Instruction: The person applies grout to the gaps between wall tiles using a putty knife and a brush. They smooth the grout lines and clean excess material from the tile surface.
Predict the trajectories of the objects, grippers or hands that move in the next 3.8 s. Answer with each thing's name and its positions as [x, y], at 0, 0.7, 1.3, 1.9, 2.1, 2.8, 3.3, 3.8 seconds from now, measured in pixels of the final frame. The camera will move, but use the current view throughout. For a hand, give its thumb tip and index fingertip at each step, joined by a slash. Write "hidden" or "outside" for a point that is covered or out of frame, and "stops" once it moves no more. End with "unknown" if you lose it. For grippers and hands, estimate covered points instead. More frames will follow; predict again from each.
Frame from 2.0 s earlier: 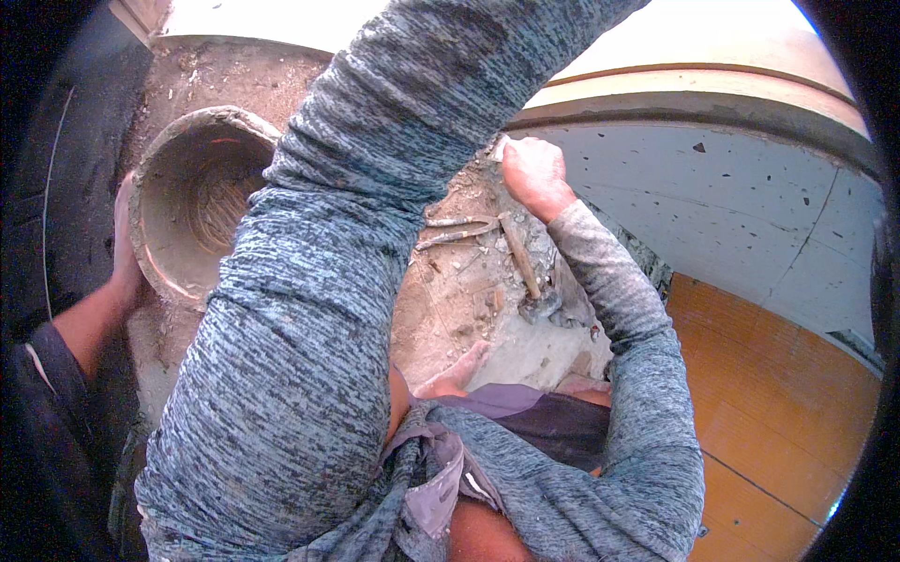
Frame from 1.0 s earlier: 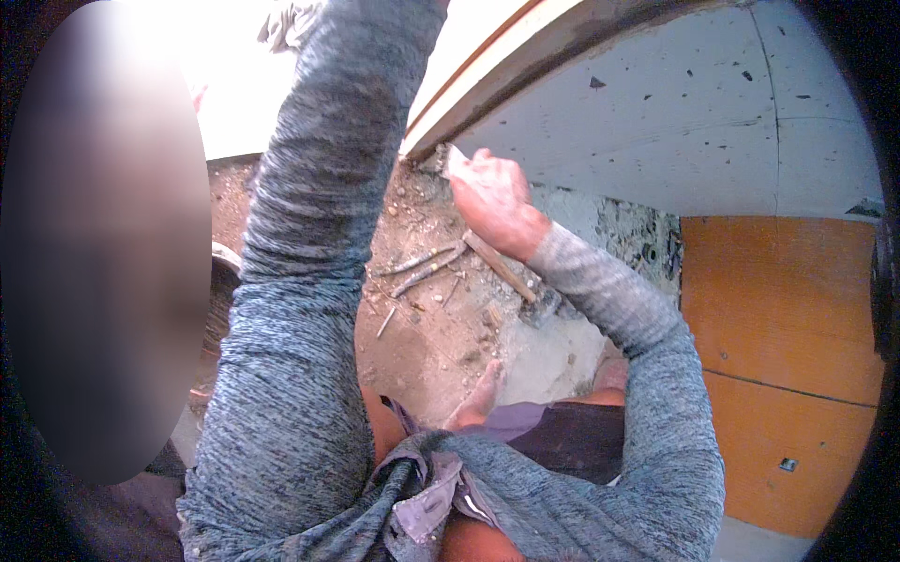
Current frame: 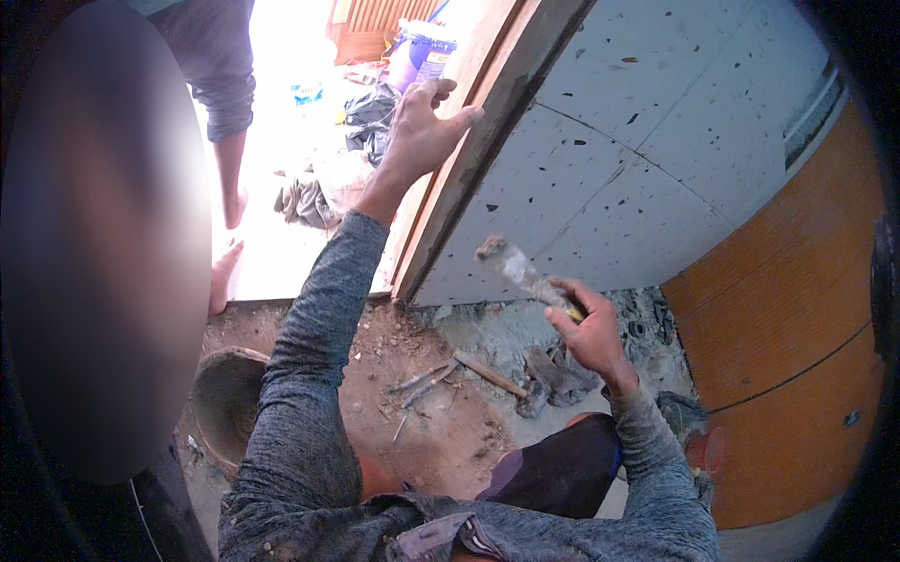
metal putty knife: [532, 280] [516, 202] [525, 216] [504, 227] [496, 236] [503, 225] [490, 249] [475, 280]
left hand: [477, 112]/[445, 87] [459, 67]/[430, 53] [443, 61]/[416, 50] [444, 58]/[427, 48] [439, 55]/[428, 49] [428, 51]/[427, 51] [404, 46]/[393, 45] [402, 50]/[403, 48]
right hand: [552, 314]/[553, 284] [536, 244]/[529, 205] [541, 257]/[548, 216] [512, 263]/[525, 225] [502, 271]/[514, 233] [509, 262]/[524, 226] [501, 280]/[511, 242] [487, 309]/[494, 273]

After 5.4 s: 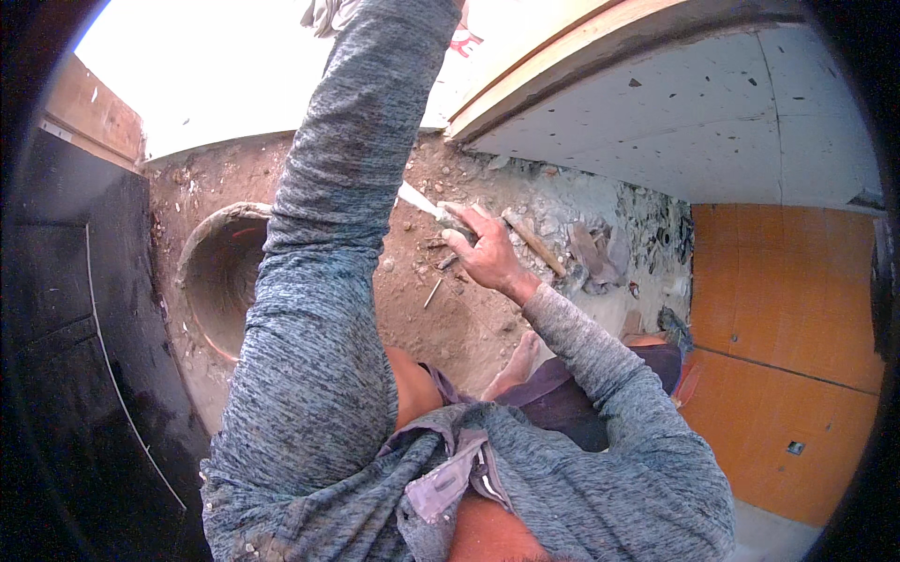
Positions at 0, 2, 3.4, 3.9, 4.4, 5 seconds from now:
metal putty knife: [435, 212] [502, 173] [571, 133] [713, 110] [715, 103] [767, 107]
right hand: [447, 238]/[441, 206] [489, 182]/[496, 182] [561, 154]/[556, 149] [704, 103]/[702, 124] [706, 107]/[705, 132] [756, 98]/[755, 115]

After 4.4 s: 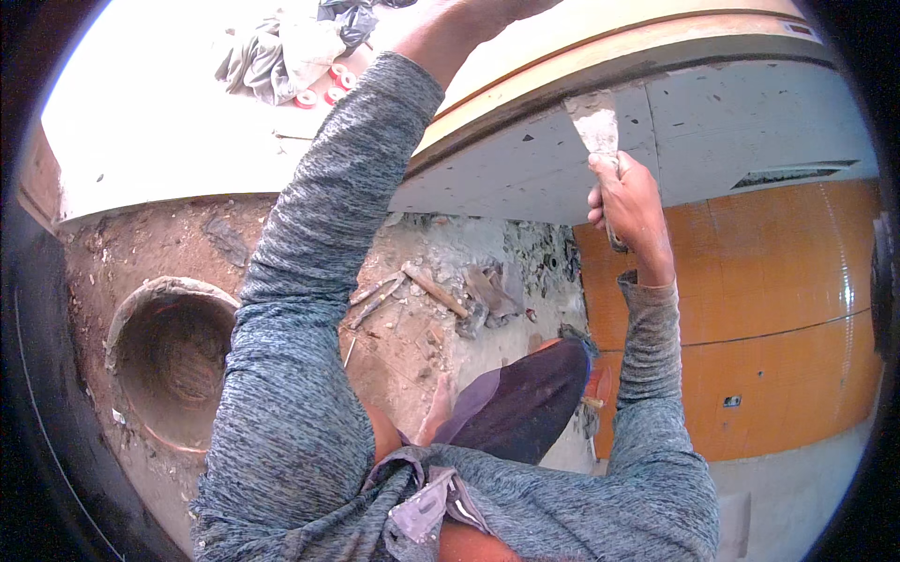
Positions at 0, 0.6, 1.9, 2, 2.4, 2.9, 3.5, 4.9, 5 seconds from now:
metal putty knife: [602, 149] [650, 144] [620, 141] [621, 143] [631, 120] [613, 152] [622, 151] [584, 146] [578, 145]
right hand: [593, 155]/[592, 174] [640, 139]/[638, 152] [618, 145]/[612, 159] [620, 149]/[614, 163] [626, 152]/[633, 114] [615, 180]/[619, 142] [630, 171]/[636, 145] [585, 174]/[584, 142] [583, 174]/[581, 143]

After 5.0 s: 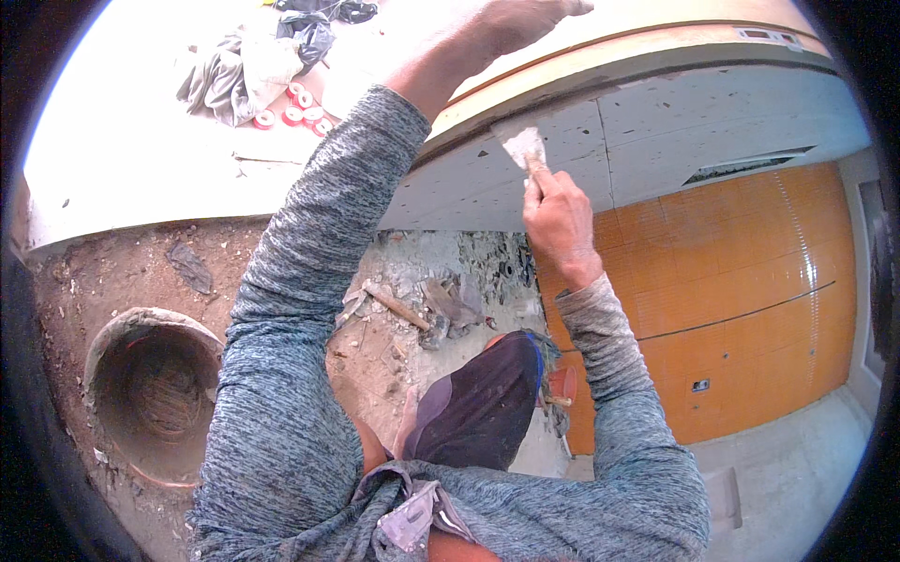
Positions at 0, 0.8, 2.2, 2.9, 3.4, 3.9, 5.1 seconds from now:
metal putty knife: [532, 159] [616, 139] [542, 157] [439, 210] [357, 220] [374, 209] [360, 214]
left hand: [602, 4]/outside [584, 11]/outside [573, 11]/[580, 21] unknown
right hand: [537, 186]/[535, 156] [610, 160]/[610, 134] [544, 181]/[543, 152] [468, 225]/[457, 201] [378, 211]/[377, 207] [395, 196]/[396, 196] [377, 198]/[380, 196]

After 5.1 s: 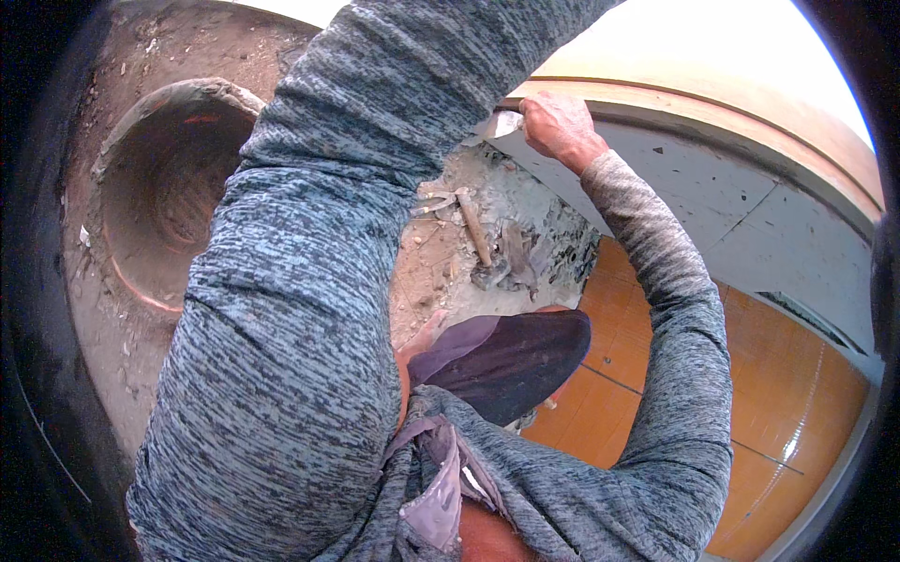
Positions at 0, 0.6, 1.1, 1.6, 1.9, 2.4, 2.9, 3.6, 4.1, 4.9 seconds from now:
metal putty knife: [506, 122] [585, 131] [659, 145] [750, 172] [779, 193] [831, 229] [821, 242] [751, 178] [621, 139] [447, 128]
right hand: [533, 118]/[535, 118] [614, 132]/[615, 130] [692, 155]/[690, 148] [780, 192]/[779, 181] [805, 217]/[809, 207] [853, 254]/[856, 244] [821, 275]/[814, 262] [731, 193]/[740, 185] [590, 163]/[607, 153] [430, 147]/[443, 138]

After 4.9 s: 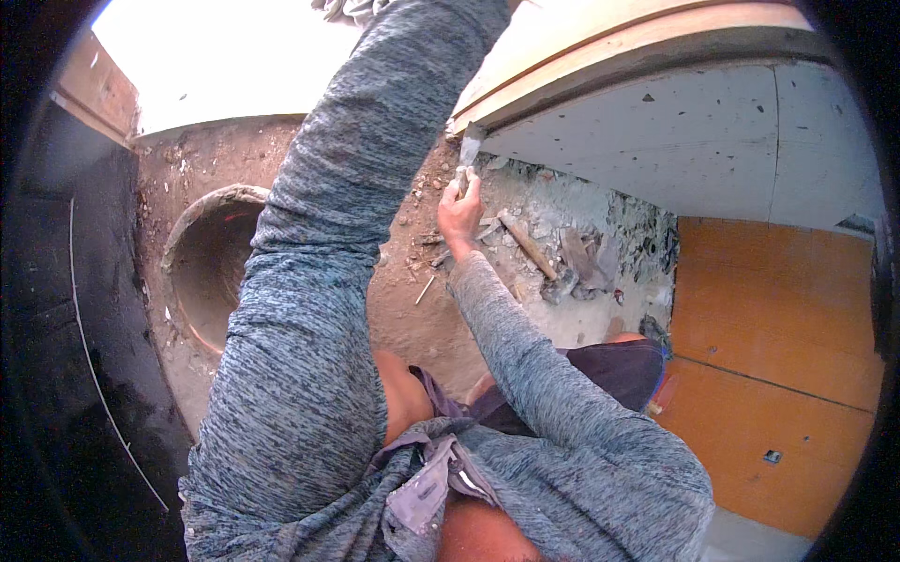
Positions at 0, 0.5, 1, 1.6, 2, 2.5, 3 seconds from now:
metal putty knife: [467, 157] [455, 186] [662, 315] [621, 399] [616, 427] [641, 410] hidden
right hand: [456, 181]/[467, 168] [467, 203]/[466, 195] [655, 325]/[652, 319] [613, 405]/[618, 406] [610, 437]/[613, 434] [644, 411]/[639, 406] [647, 386]/[647, 387]

